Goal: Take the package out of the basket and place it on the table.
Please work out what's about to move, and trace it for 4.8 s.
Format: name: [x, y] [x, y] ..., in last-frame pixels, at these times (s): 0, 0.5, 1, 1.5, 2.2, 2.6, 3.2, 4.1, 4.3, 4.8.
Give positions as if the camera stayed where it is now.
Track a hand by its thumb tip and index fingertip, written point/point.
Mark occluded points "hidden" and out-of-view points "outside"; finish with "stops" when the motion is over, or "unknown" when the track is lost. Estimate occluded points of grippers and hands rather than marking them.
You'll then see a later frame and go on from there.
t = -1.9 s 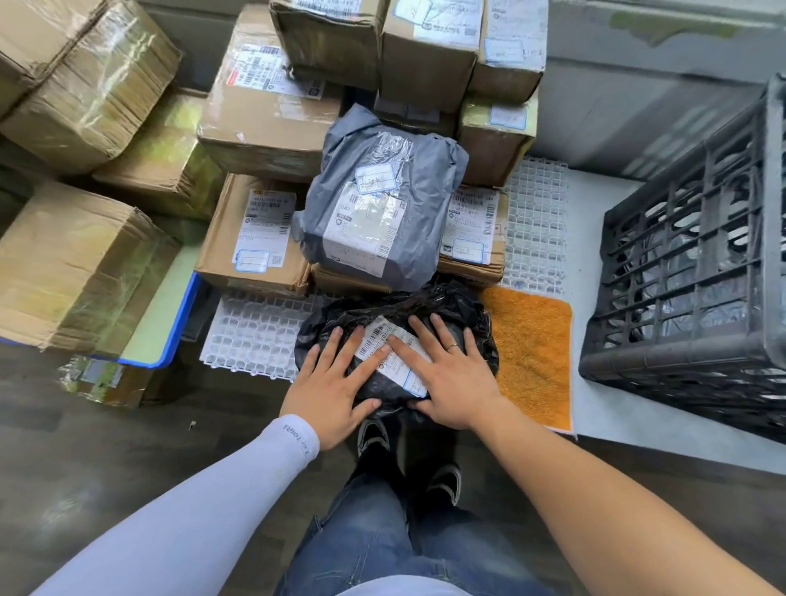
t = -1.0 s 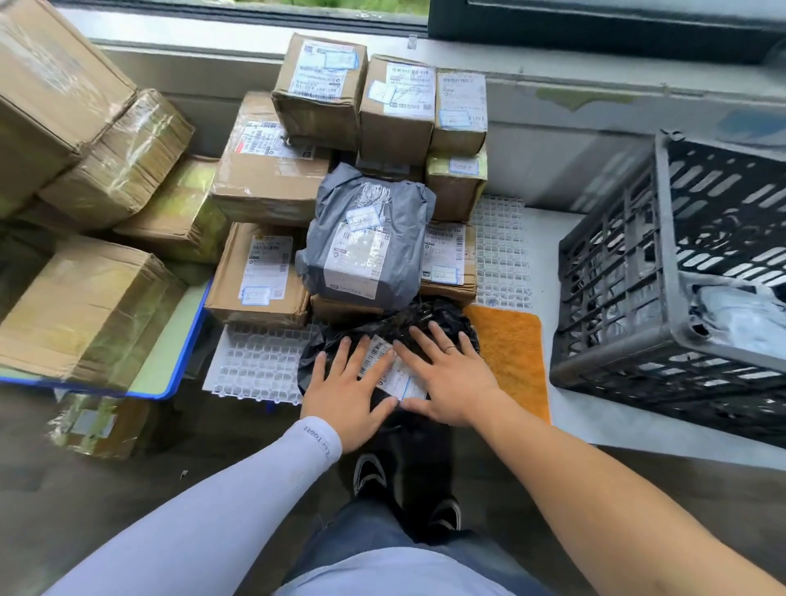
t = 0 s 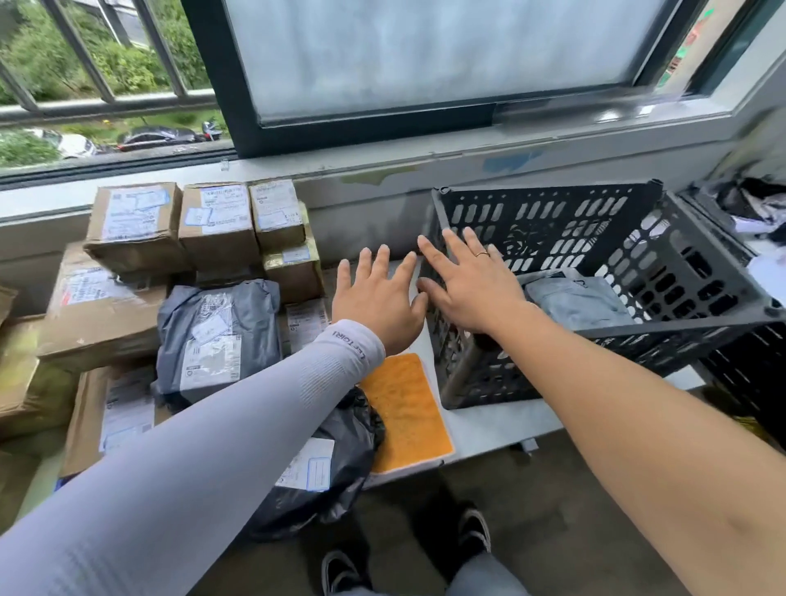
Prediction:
light grey China Post mailer: [583, 304] [583, 304] [583, 304] [584, 315] [581, 299] [579, 263] [546, 201] [350, 246] [317, 278] [329, 304]
left hand: [425, 288]/[410, 248] [546, 261]/[521, 225] [597, 318]/[561, 276] [592, 357]/[562, 297] [578, 322]/[564, 286] [574, 290]/[566, 248] [536, 239]/[527, 189] [326, 313]/[307, 247] [291, 341]/[276, 281] [317, 373]/[298, 307]
right hand: [421, 276]/[423, 234] [526, 268]/[518, 231] [584, 320]/[566, 272] [610, 356]/[566, 293] [589, 324]/[569, 287] [594, 292]/[571, 250] [566, 231]/[543, 179] [368, 283]/[328, 231] [338, 321]/[295, 265] [348, 352]/[316, 294]

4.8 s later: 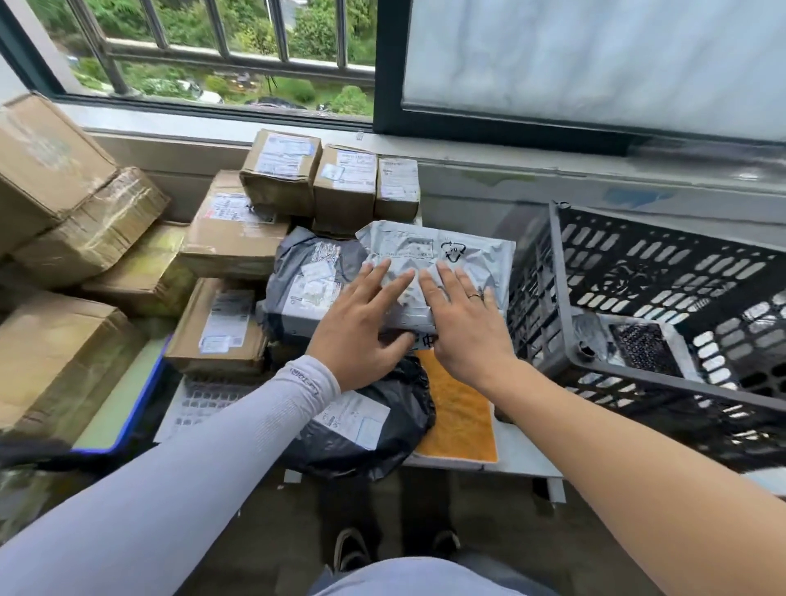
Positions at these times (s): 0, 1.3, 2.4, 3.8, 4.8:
light grey China Post mailer: [434, 276] [449, 322] [411, 414] [361, 394] [363, 395]
left hand: [410, 333]/[411, 269] [386, 313]/[387, 312] [364, 400]/[352, 371] [389, 453]/[364, 377] [397, 409]/[377, 358]
right hand: [438, 326]/[426, 264] [501, 298]/[481, 296] [453, 392]/[455, 377] [375, 416]/[375, 375] [388, 393]/[388, 350]

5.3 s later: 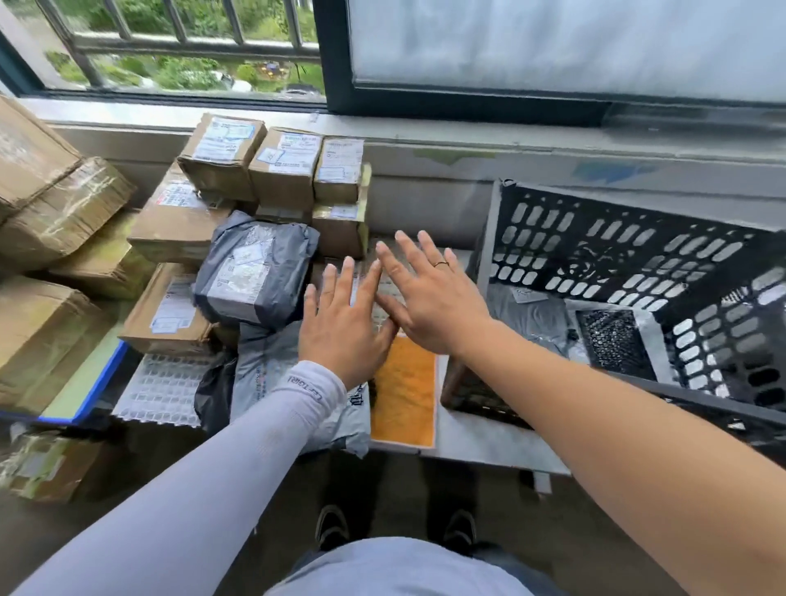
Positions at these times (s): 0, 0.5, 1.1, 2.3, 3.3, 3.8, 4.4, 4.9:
crumpled dark grey mailer: [532, 320] [532, 320] [532, 320] [521, 336] [600, 288] [688, 232] [437, 196] [294, 224]
left hand: [393, 312]/[374, 258] [538, 277]/[512, 226] [558, 324]/[540, 282] [505, 364]/[522, 310] [619, 352]/[603, 268] [643, 308]/[665, 237] [400, 234]/[425, 182] [264, 275]/[287, 225]
right hand: [379, 290]/[382, 243] [544, 271]/[549, 222] [581, 317]/[582, 273] [563, 349]/[534, 308] [618, 304]/[606, 265] [692, 271]/[702, 217] [510, 251]/[493, 192] [358, 259]/[345, 231]

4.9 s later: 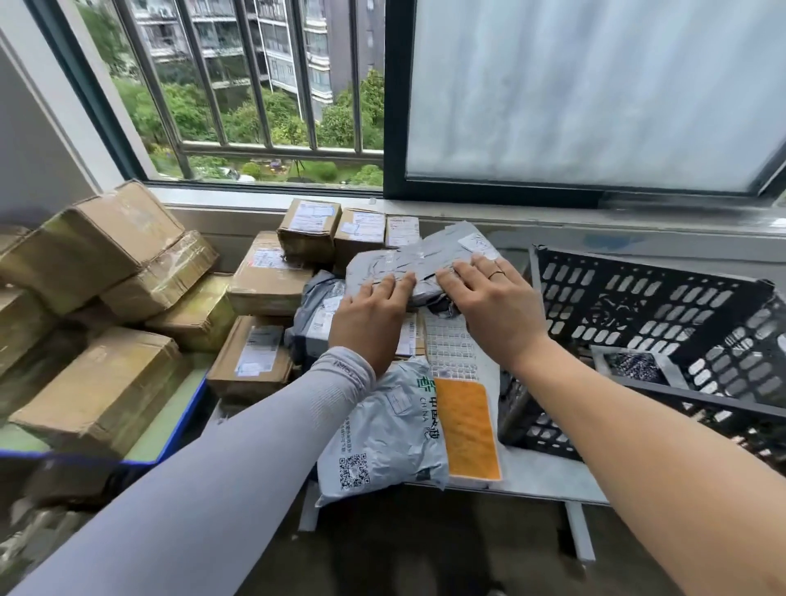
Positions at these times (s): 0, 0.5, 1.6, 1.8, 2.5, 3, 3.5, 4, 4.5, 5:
crumpled dark grey mailer: [421, 268] [417, 285] [445, 332] [446, 344] [441, 377] [415, 313] [395, 308] [387, 306] [358, 292] [313, 297]
left hand: [391, 307]/[408, 270] [390, 328]/[398, 299] [405, 362]/[401, 338] [402, 327]/[387, 317] [382, 362]/[383, 340] [376, 359]/[373, 339] [385, 346]/[330, 285] [372, 347]/[380, 303] [336, 334]/[347, 289] [301, 338]/[311, 299]
right hand: [469, 292]/[451, 274] [442, 265]/[464, 209] [480, 332]/[479, 320] [479, 339]/[476, 324] [441, 330]/[426, 310] [390, 395]/[409, 317] [427, 348]/[402, 314] [424, 341]/[400, 317] [396, 323]/[372, 302] [339, 346]/[322, 307]

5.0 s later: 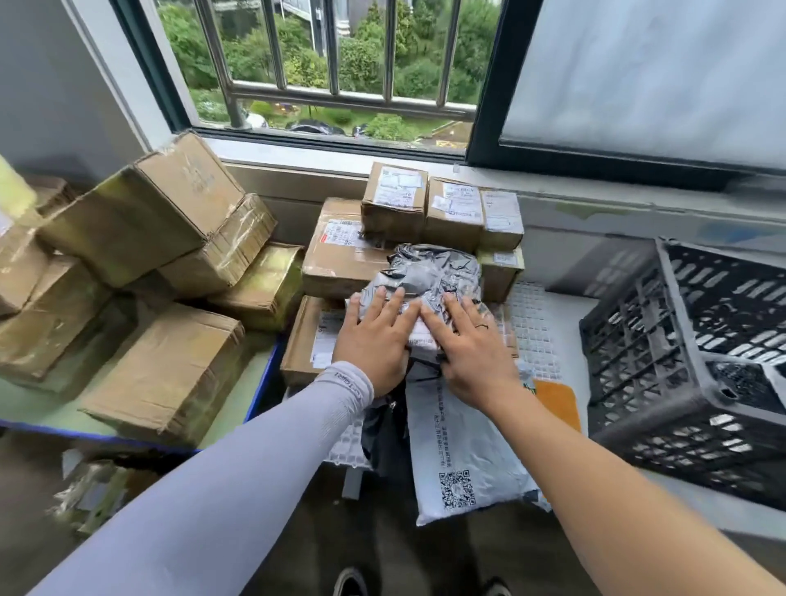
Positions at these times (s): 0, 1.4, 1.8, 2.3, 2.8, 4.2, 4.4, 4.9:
black bubble mailer: [743, 383] [743, 383] [743, 383] [743, 383] [743, 383] [743, 383] [784, 419] [765, 423]
left hand: [404, 341]/[415, 294] [420, 357]/[419, 308] [428, 343]/[426, 296] [426, 360]/[425, 298] [499, 320]/[486, 282] [759, 374]/[744, 342] [752, 385]/[732, 355] [731, 387]/[708, 356]
right hand: [445, 352]/[426, 304] [467, 364]/[435, 317] [455, 358]/[437, 302] [433, 377]/[436, 304] [515, 308]/[521, 270] [780, 379]/[781, 345] [765, 390]/[763, 357] [738, 416]/[738, 372]

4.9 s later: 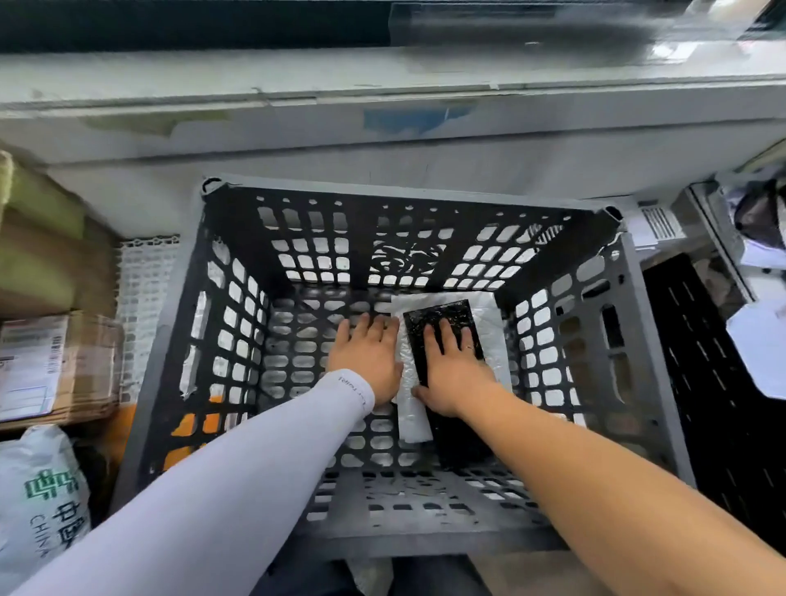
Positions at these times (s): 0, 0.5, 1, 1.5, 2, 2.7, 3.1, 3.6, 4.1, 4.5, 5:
black bubble mailer: [452, 381] [456, 358] [445, 347] [422, 324] [422, 315] [412, 302] [408, 313] [240, 387] outside outside outside
left hand: [402, 357]/[393, 313] [396, 386]/[407, 320] [408, 393]/[397, 323] [385, 360]/[400, 312] [379, 342]/[397, 296] [354, 339]/[387, 272] [348, 344]/[397, 278] [163, 407]/[212, 330] outside outside outside
right hand: [415, 387]/[431, 323] [410, 399]/[387, 358] [470, 375]/[440, 328] [444, 347]/[422, 311] [450, 341]/[424, 298] [459, 321]/[412, 277] [478, 347]/[413, 288] [371, 409]/[261, 327] outside outside outside

